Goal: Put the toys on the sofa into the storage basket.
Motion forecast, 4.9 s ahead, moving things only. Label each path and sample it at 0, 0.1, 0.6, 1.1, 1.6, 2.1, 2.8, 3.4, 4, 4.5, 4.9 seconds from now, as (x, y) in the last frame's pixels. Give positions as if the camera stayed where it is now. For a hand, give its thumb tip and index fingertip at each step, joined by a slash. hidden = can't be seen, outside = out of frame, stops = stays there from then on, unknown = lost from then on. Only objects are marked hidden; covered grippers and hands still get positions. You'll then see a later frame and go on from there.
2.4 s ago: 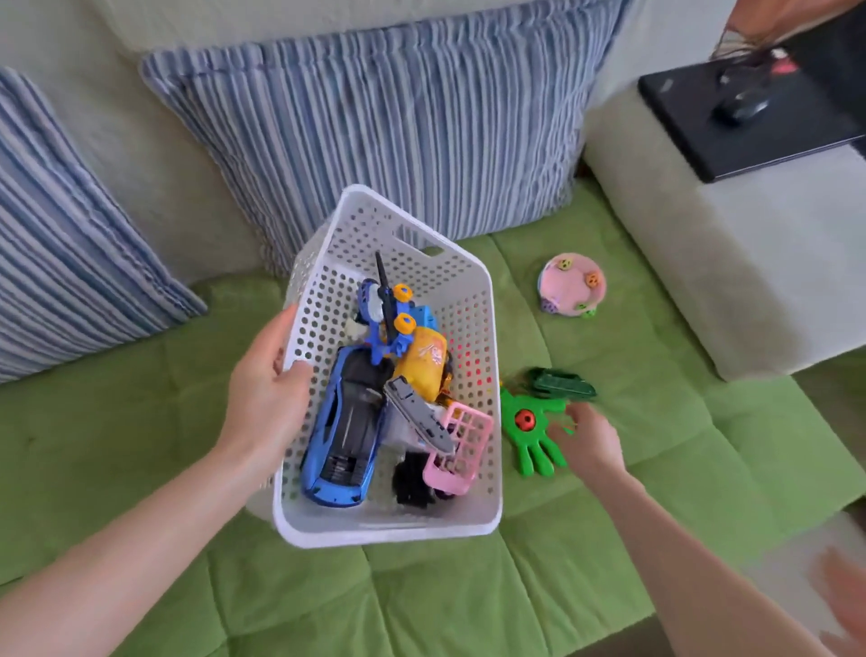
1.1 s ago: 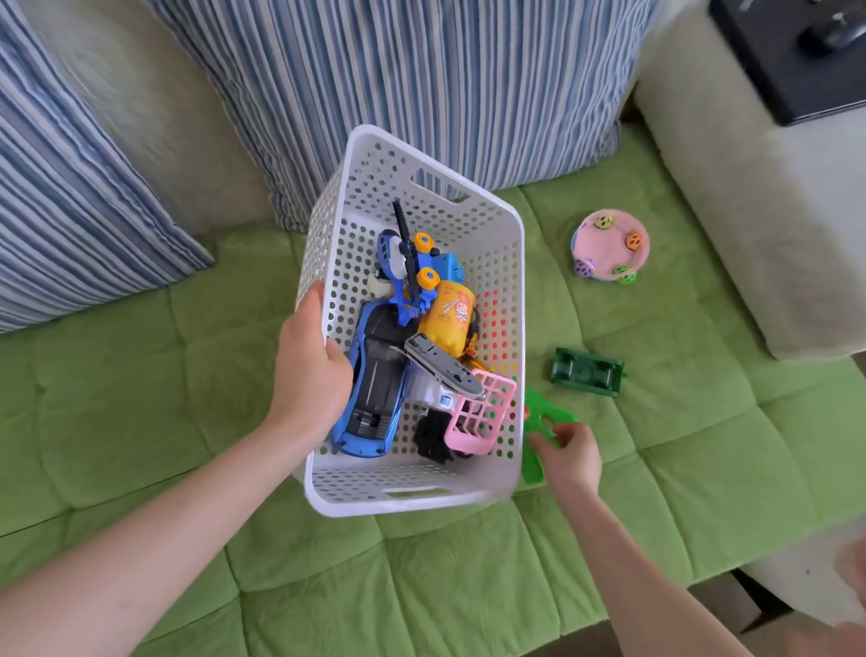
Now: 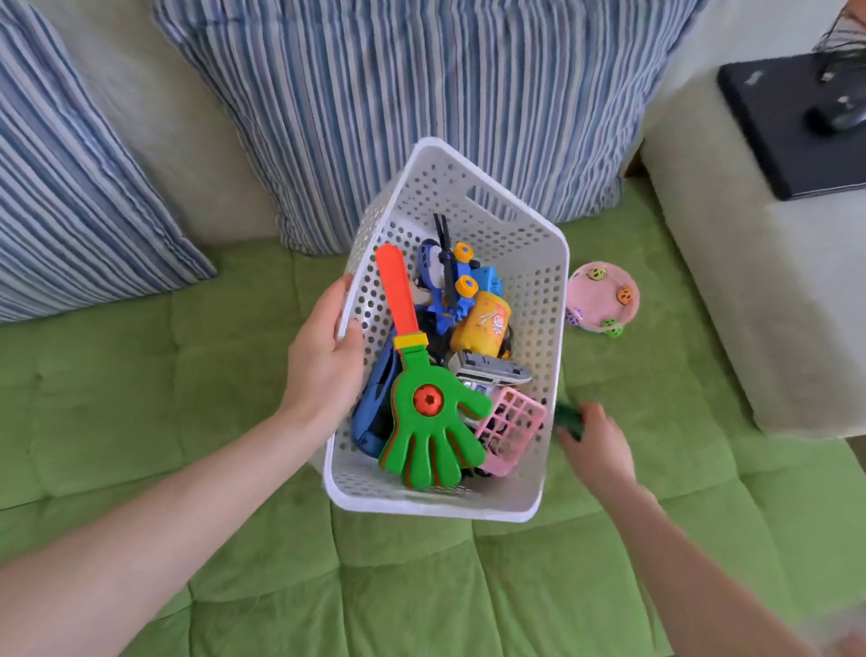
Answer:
white perforated storage basket: (444, 336) (469, 326) (476, 328) (484, 328) (479, 324) (477, 332) (470, 345) (398, 324) hidden hidden hidden
green hand-shaped clapper: (428, 400) (451, 386) (463, 387) (471, 388) (467, 383) (472, 384) (457, 399) (364, 425) hidden hidden hidden
dark green toy vehicle: (570, 419) (574, 421) (605, 339) (473, 322) (470, 320) (474, 319) (460, 332) (373, 279) hidden hidden hidden
pink toy tambourine: (601, 298) (601, 298) (601, 298) (601, 298) (606, 290) (594, 256) (502, 254) (431, 113) hidden hidden hidden
left hand: (351, 319)/(353, 267) (377, 313)/(378, 262) (400, 330)/(392, 279) (411, 313)/(404, 253) (407, 317)/(404, 255) (414, 304)/(401, 252) (386, 311)/(376, 263) (177, 255)/(176, 196) unknown
right hand: (560, 427)/(576, 412) (561, 438)/(577, 403) (612, 336)/(621, 344) (618, 321)/(605, 331) (591, 325)/(584, 322) (586, 301)/(576, 296) (577, 374)/(560, 364) (631, 290)/(621, 275) unknown

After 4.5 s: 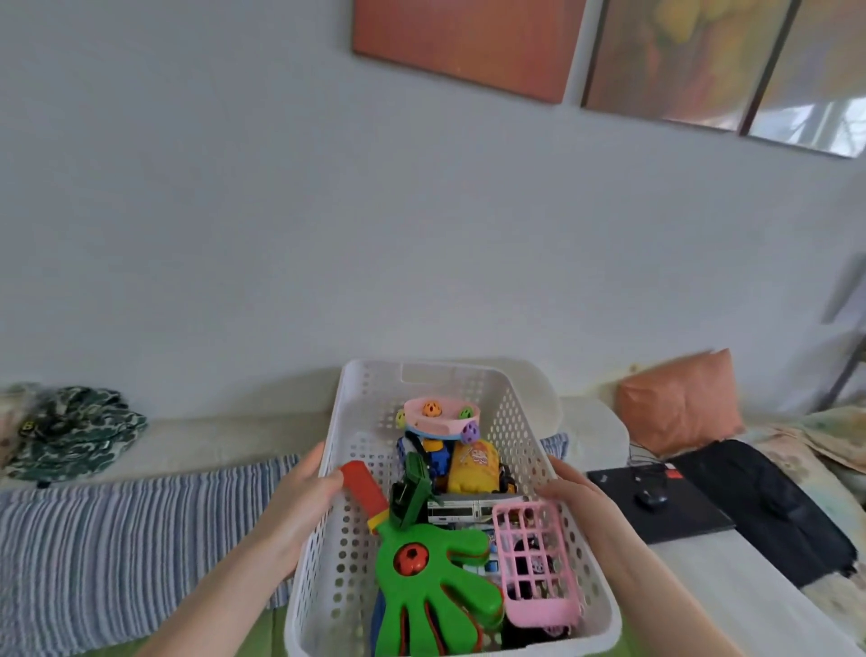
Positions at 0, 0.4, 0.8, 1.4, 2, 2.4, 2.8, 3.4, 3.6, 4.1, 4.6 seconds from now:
white perforated storage basket: (444, 515) (381, 532) (119, 598) outside outside outside outside outside outside hidden hidden
green hand-shaped clapper: (411, 558) (343, 571) (54, 648) outside outside outside outside outside outside hidden hidden
dark green toy vehicle: (410, 490) (341, 499) (72, 554) outside outside outside outside outside outside hidden hidden
pink toy tambourine: (440, 417) (375, 419) (148, 450) outside outside outside outside outside outside hidden hidden
left hand: (355, 465)/(346, 429) (264, 480)/(269, 440) outside outside outside outside outside outside outside unknown
right hand: (536, 499)/(521, 457) (480, 493)/(460, 452) (269, 526)/(268, 483) (43, 538)/(21, 498) outside outside outside outside unknown

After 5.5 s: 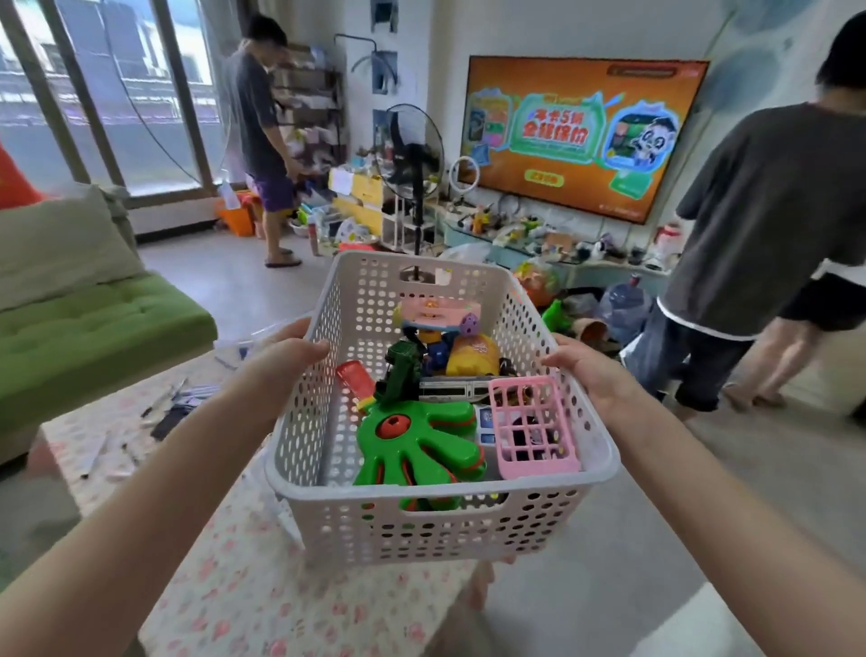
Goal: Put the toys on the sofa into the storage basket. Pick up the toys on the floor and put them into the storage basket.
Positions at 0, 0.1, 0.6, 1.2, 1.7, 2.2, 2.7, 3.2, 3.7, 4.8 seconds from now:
white perforated storage basket: (437, 409) (476, 396) (581, 335) (592, 292) (612, 258) (575, 241) (540, 228) (547, 270) (583, 338) (552, 481)
green hand-shaped clapper: (395, 427) (433, 411) (544, 346) (561, 299) (589, 267) (559, 252) (530, 242) (557, 293) (620, 369) (580, 499)
dark green toy vehicle: (402, 370) (441, 359) (550, 304) (568, 269) (590, 242) (555, 229) (520, 219) (538, 272) (584, 350) (549, 495)
pink toy tambourine: (438, 314) (477, 307) (581, 263) (595, 239) (608, 216) (564, 204) (524, 192) (523, 244) (555, 318) (526, 473)
left hand: (330, 348)/(343, 320) (376, 333)/(388, 312) (506, 281)/(513, 265) (535, 246)/(543, 235) (564, 227)/(568, 216) (540, 219)/(536, 208) (513, 213)/(497, 204) (544, 276)/(522, 266) (602, 356)/(579, 349) (569, 514)/(555, 522)
right hand: (540, 368)/(521, 340) (572, 360)/(554, 335) (661, 311)/(644, 289) (655, 281)/(643, 263) (657, 244)/(646, 232) (603, 227)/(593, 216) (557, 213)/(546, 203) (537, 245)/(526, 245) (562, 312)/(547, 313) (529, 451)/(531, 450)

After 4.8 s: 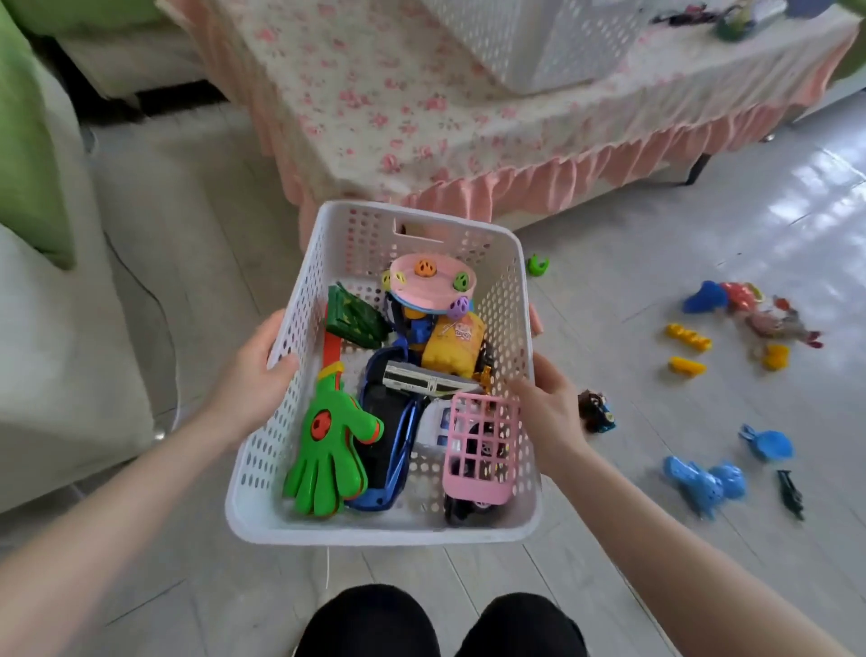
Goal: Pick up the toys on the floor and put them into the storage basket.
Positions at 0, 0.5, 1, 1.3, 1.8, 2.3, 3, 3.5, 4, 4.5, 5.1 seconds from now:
white perforated storage basket: (399, 377) (399, 406) (401, 413) (400, 414) (402, 414) (402, 413) (452, 420) (489, 421) stops
green hand-shaped clapper: (322, 425) (346, 427) (345, 426) (345, 426) (347, 426) (348, 427) (395, 440) (440, 451) stops
dark green toy vehicle: (356, 317) (379, 363) (382, 360) (383, 361) (383, 362) (384, 364) (417, 377) (444, 385) stops
pink toy tambourine: (430, 283) (431, 351) (437, 355) (437, 356) (439, 359) (437, 358) (474, 363) (496, 357) stops
yellow toy scooter: (476, 469) (476, 469) (476, 469) (488, 469) (486, 475) (476, 396) (468, 406) (497, 399) stops
yellow rectangular block: (550, 391) (550, 391) (550, 391) (550, 391) (550, 391) (550, 391) (550, 391) (554, 392) (558, 393) (562, 394) (585, 343)
black and blue toy truck: (594, 412) (594, 412) (594, 412) (594, 412) (594, 412) (594, 412) (594, 412) (599, 412) (603, 412) (576, 434) (592, 398)
left hand: (297, 350)/(297, 301) (337, 381)/(341, 348) (340, 385)/(346, 355) (342, 383)/(350, 353) (347, 385)/(355, 352) (344, 385)/(353, 350) (382, 394)/(390, 360) (420, 418)/(415, 396) (422, 410)/(406, 384) (423, 410)/(409, 386) (424, 409)/(404, 377)
right hand: (511, 380)/(502, 354) (474, 424)/(464, 408) (487, 434)/(507, 427) (482, 462)/(502, 452) (466, 466)/(480, 473) (486, 393)/(490, 386) (532, 434)/(526, 442) (564, 400)/(559, 411) (564, 401)/(561, 391) (574, 401)/(569, 395) (596, 361)/(601, 349)

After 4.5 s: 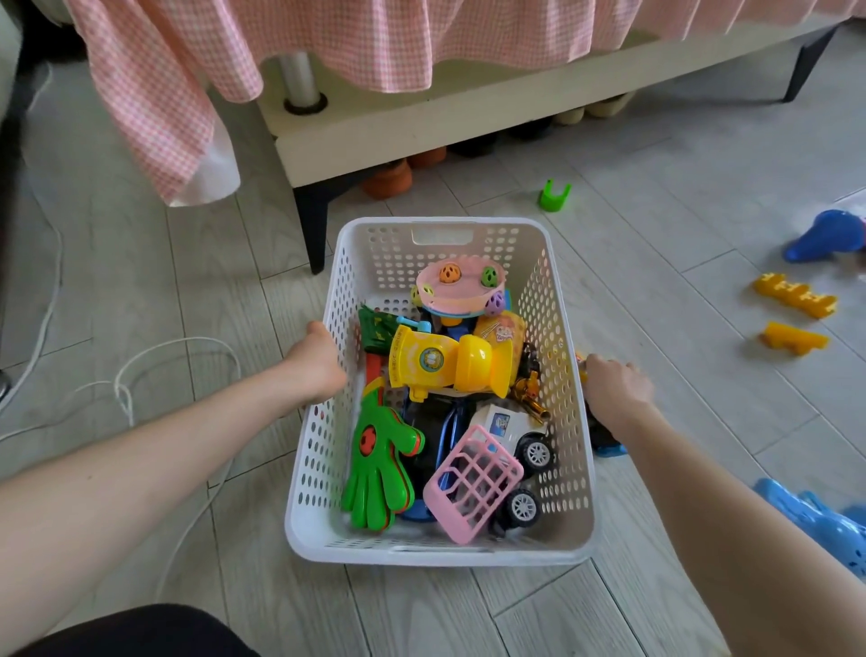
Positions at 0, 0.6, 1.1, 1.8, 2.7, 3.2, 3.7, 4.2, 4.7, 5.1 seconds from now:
white perforated storage basket: (441, 390) (442, 386) (443, 387) (454, 384) (514, 316) (470, 305) (457, 322) (460, 318) (463, 313) (469, 311)
green hand-shaped clapper: (369, 440) (369, 440) (369, 440) (378, 441) (426, 359) (404, 365) stops
dark green toy vehicle: (380, 329) (380, 329) (380, 329) (388, 325) (442, 256) (375, 266) stops
pink toy tambourine: (460, 286) (460, 286) (460, 286) (473, 280) (521, 212) (442, 212) (440, 221) stops
yellow toy scooter: (451, 363) (451, 363) (451, 363) (467, 361) (504, 287) (426, 283) stops
yellow rectangular block: (583, 368) (613, 258) (463, 326) (482, 324) (525, 248) (455, 243) (450, 250) stops
black and blue toy truck: (605, 433) (625, 358) (483, 483) (508, 489) (552, 415) (524, 368) stops
small pink stick: hidden hidden hidden hidden hidden hidden hidden (534, 219) (545, 148) (518, 288)
small bright green plastic piece: (553, 196) (553, 196) (553, 196) (553, 196) (553, 196) (553, 196) (553, 196) (555, 193) (570, 128) (529, 259)
left hand: (328, 367)/(317, 331) (330, 365)/(308, 315) (333, 367)/(312, 325) (322, 362)/(338, 347) (390, 286)/(410, 269) (352, 316)/(361, 297) (342, 239)/(350, 239) unknown
right hand: (601, 378)/(595, 371) (635, 288)/(644, 271) (526, 312)/(537, 294) (592, 369)/(583, 374) (649, 298)/(640, 300) (547, 252)/(550, 262) (554, 247)/(553, 254) (534, 214)/(540, 213) (550, 152)/(553, 140) (529, 234)/(538, 206)

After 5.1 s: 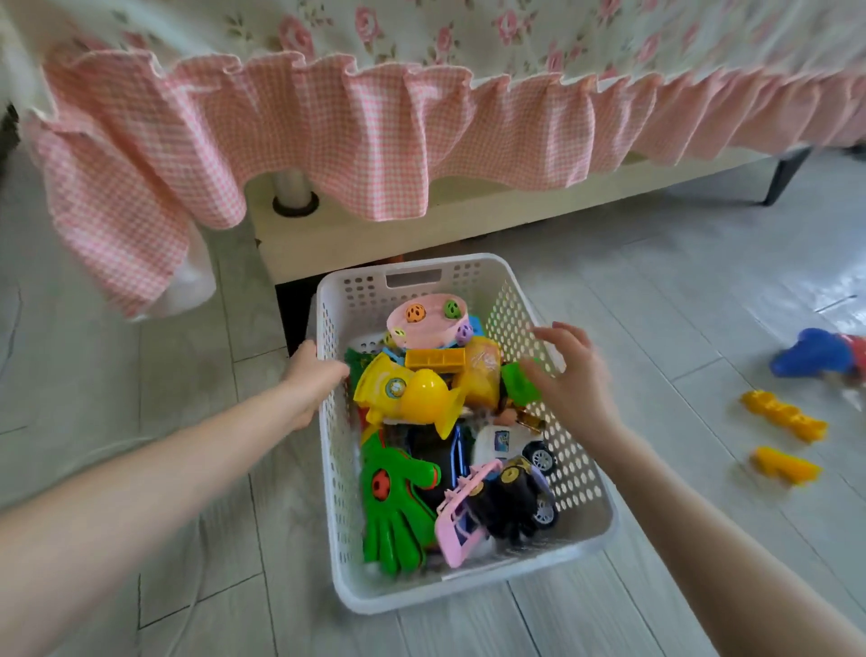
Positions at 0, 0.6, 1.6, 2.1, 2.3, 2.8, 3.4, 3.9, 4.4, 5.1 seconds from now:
white perforated storage basket: (453, 427) (598, 520) (644, 615) (627, 605) (625, 600) (633, 602) (635, 603) (642, 604) outside outside
green hand-shaped clapper: (383, 485) (490, 528) (538, 591) (538, 591) (538, 591) (538, 591) (538, 591) (538, 591) outside outside
dark green toy vehicle: (357, 364) (540, 394) (635, 486) (635, 486) (635, 486) (635, 486) (635, 486) (635, 486) (771, 571) (766, 583)
pink toy tambourine: (428, 321) (638, 403) (763, 545) (763, 545) (763, 545) (763, 545) (763, 545) (763, 545) outside outside
yellow toy scooter: (410, 394) (564, 471) (632, 570) (632, 570) (632, 570) (632, 570) (632, 570) (632, 570) outside (718, 649)
yellow rectangular block: (436, 359) (610, 466) (683, 580) (683, 580) (683, 580) hidden hidden hidden outside outside
black and blue toy truck: (509, 497) outside outside outside outside outside outside outside outside outside
small pink stick: (506, 416) (643, 556) outside outside outside outside outside hidden hidden hidden
small bright green plastic piece: (520, 383) (675, 560) outside outside outside outside outside outside outside outside
light blue animal toy: outside outside outside outside outside (767, 643) (767, 643) (767, 643) outside outside
left hand: (343, 374)/(333, 352) (518, 405)/(532, 389) (599, 470)/(606, 439) (590, 467)/(599, 434) (588, 461)/(594, 431) (593, 464)/(594, 439) (595, 468)/(591, 437) (606, 473)/(606, 444) (730, 550)/(748, 514) (716, 552)/(729, 515)
right hand: (520, 361)/(531, 328) (769, 605)/(747, 568) outside outside outside outside outside outside outside outside

